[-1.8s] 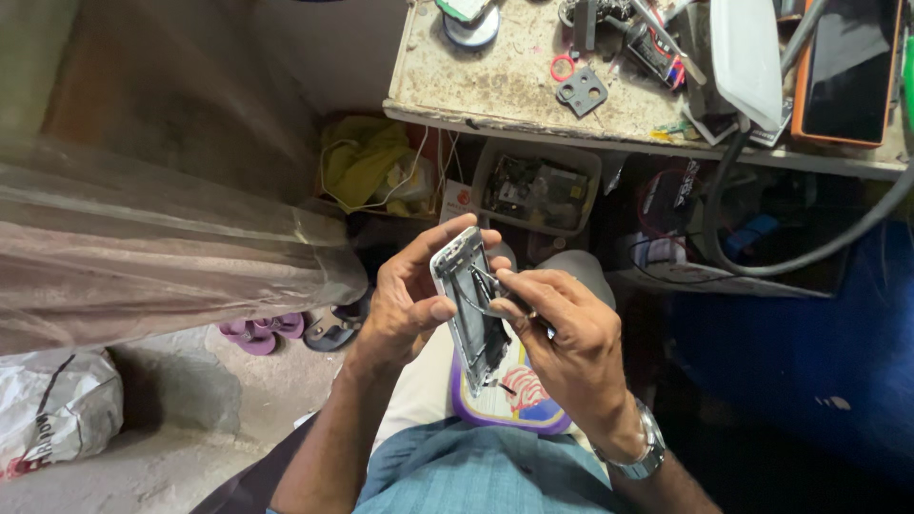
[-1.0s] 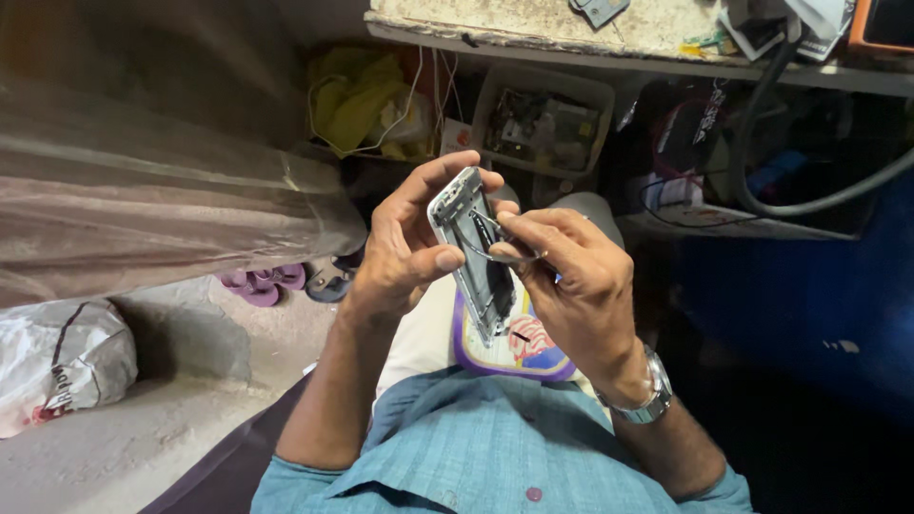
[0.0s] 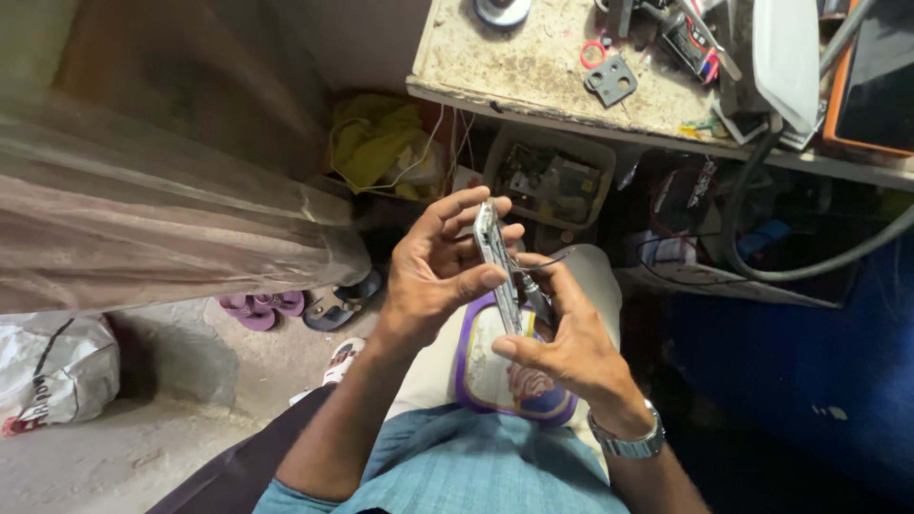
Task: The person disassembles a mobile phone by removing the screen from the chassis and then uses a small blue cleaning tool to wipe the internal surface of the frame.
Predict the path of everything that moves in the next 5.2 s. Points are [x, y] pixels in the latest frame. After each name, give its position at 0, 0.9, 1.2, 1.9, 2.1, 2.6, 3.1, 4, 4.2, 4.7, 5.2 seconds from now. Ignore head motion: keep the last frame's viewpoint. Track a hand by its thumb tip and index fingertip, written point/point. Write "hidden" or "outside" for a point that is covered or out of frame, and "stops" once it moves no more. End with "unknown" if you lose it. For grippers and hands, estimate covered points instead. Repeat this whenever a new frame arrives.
white phone chassis: [500, 271] [494, 274] [501, 276] [520, 262] [520, 260] [526, 256] [508, 259] [526, 280] [525, 273] [553, 257] [560, 252]
phone screen with blue backing: [487, 264] [479, 275] [482, 285] [466, 278] [470, 278] [492, 267] [495, 259] [502, 278] stops
left hand: [497, 278]/[483, 192] [487, 283]/[454, 219] [475, 280]/[463, 202] [431, 280]/[397, 161] [446, 273]/[406, 161] [493, 263]/[429, 156] [508, 273]/[464, 170] [540, 266]/[487, 207] [539, 266]/[485, 201] [538, 266]/[474, 191] [540, 261]/[479, 195]
right hand: [497, 348]/[516, 261] [513, 343]/[505, 278] [513, 344]/[506, 275] [513, 350]/[523, 268] [517, 344]/[520, 269] [536, 335]/[518, 264] [510, 339]/[516, 266] [550, 336]/[515, 271] [548, 336]/[515, 270] [573, 308]/[530, 276] [580, 304]/[543, 268]

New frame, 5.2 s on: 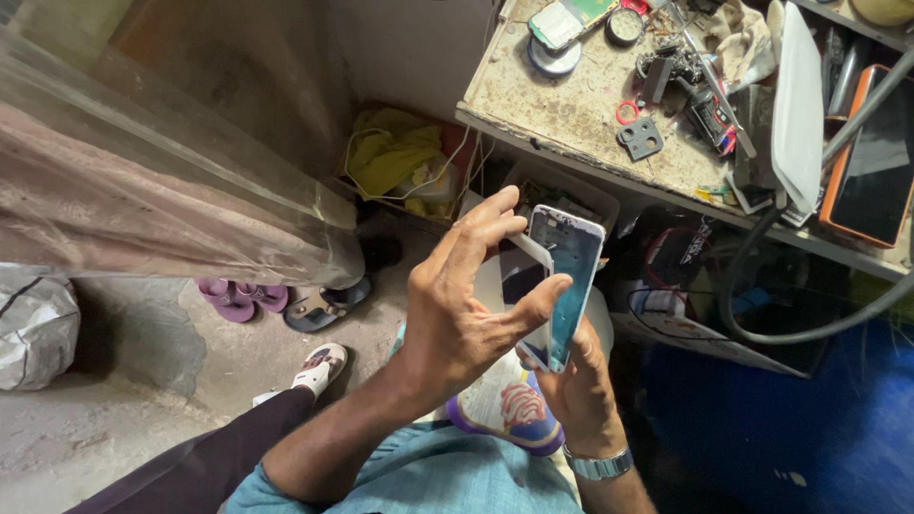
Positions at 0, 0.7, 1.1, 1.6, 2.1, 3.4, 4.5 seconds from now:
phone screen with blue backing: [526, 293] [515, 272] [506, 291] [491, 289] [486, 285] [442, 305] [446, 321]
left hand: [564, 287]/[516, 216] [523, 247]/[509, 193] [511, 241]/[501, 197] [491, 242]/[480, 196] [484, 233]/[477, 190] [417, 234]/[468, 226] [433, 266]/[470, 240]
right hand: [583, 335]/[546, 296] [590, 330]/[538, 289] [603, 325]/[548, 290] [593, 323]/[560, 282] [608, 315]/[559, 278] [637, 305]/[563, 281] [639, 306]/[563, 280]

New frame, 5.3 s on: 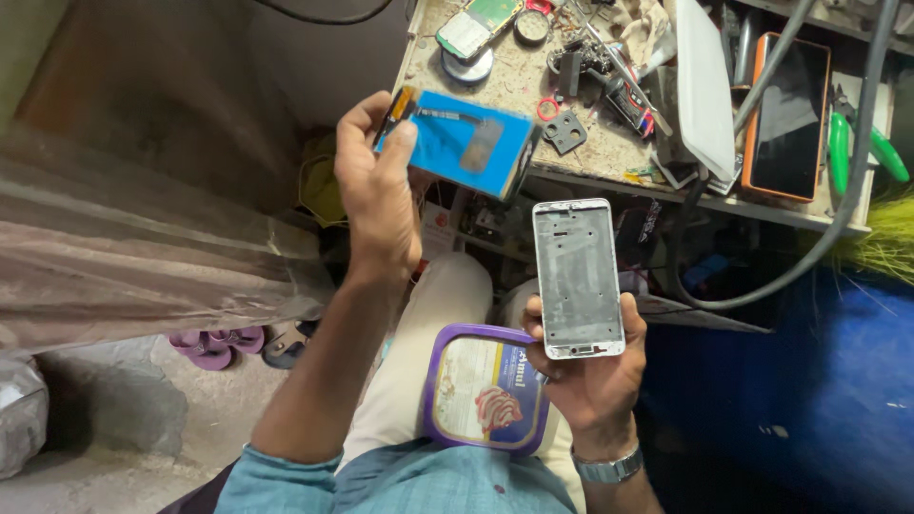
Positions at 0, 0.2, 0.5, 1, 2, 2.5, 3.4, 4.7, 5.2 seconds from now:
white phone chassis: [578, 278] [592, 278] [592, 280] [615, 278] [646, 316] [645, 338] [608, 314] [531, 254] [426, 292]
phone screen with blue backing: [457, 143] [470, 115] [477, 122] [498, 120] [580, 25] stops
ice cream tub with purple lid: [486, 390] [486, 390] [486, 390] [486, 390] [501, 386] [498, 340] [522, 216] [635, 130] [635, 130]
small silver screwdriver: hidden hidden hidden hidden hidden hidden hidden [723, 57] [696, 39]
left hand: [406, 126]/[390, 96] [433, 111]/[406, 79] [460, 132]/[426, 81] [471, 133]/[428, 75] [467, 364]/[467, 341] [462, 338]/[461, 307] [498, 183]/[478, 156] [519, 223]/[547, 199] [409, 272]/[416, 228]
right hand: [634, 298]/[558, 278] [648, 300]/[576, 275] [649, 304]/[575, 279] [677, 307]/[598, 280] [695, 344]/[630, 313] [692, 359]/[628, 330] [663, 333]/[583, 308] [669, 107]/[686, 64] [796, 59]/[818, 25]

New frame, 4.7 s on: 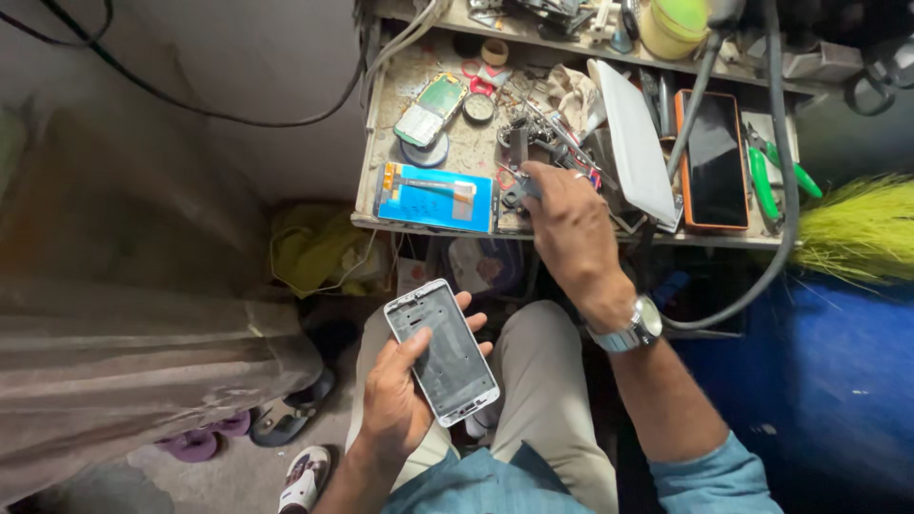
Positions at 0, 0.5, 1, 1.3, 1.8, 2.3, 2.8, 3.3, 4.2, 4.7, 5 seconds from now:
white phone chassis: [441, 351] [360, 404] [353, 406] [348, 416] [333, 420] [412, 364] [397, 418] [398, 428] [404, 432] stops
small silver screwdriver: [526, 186] [448, 262] stops
small blue cleaning tool: hidden hidden hidden hidden hidden hidden [502, 460] [479, 474] [462, 462] [451, 471] [455, 467]
left hand: [421, 328]/[446, 294] [336, 391]/[340, 340] [318, 380]/[338, 346] [314, 408]/[346, 368] [302, 419]/[333, 379] [353, 318]/[409, 282] [339, 384]/[385, 334] [331, 390]/[389, 349] [342, 397]/[400, 357] stops
right hand: [526, 197]/[526, 164] [598, 157]/[602, 133] outside outside [842, 13]/outside [693, 419]/[641, 359] [496, 447]/[477, 440] [469, 473]/[462, 446] [447, 463]/[458, 430] [437, 478]/[453, 433] [440, 477]/[462, 427]

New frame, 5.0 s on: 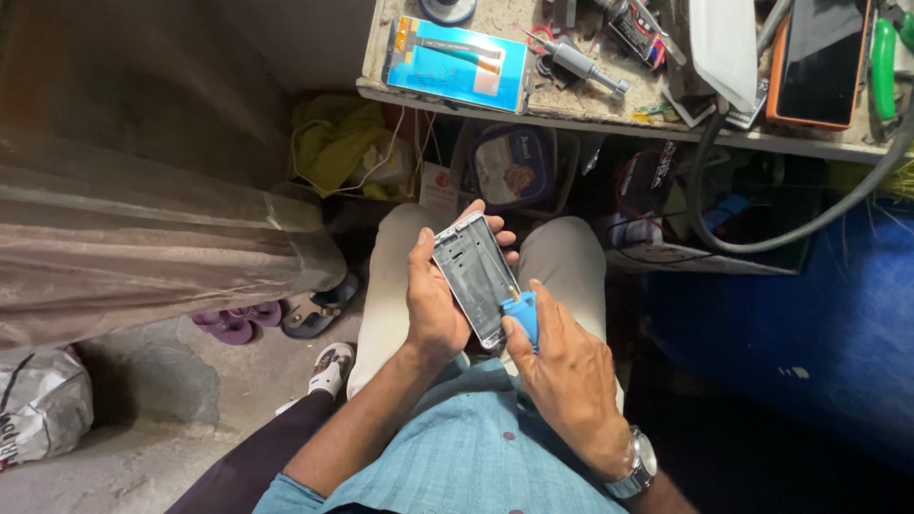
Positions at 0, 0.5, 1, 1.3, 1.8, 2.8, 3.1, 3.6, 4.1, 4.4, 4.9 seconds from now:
small blue cleaning tool: [524, 318] [519, 324] [521, 323] [519, 325] [524, 323] [508, 333] stops
right hand: [507, 324]/[537, 282] [503, 332]/[534, 287] [504, 333]/[538, 287] [503, 333]/[535, 285] [507, 332]/[542, 286] [491, 347]/[521, 294] stops

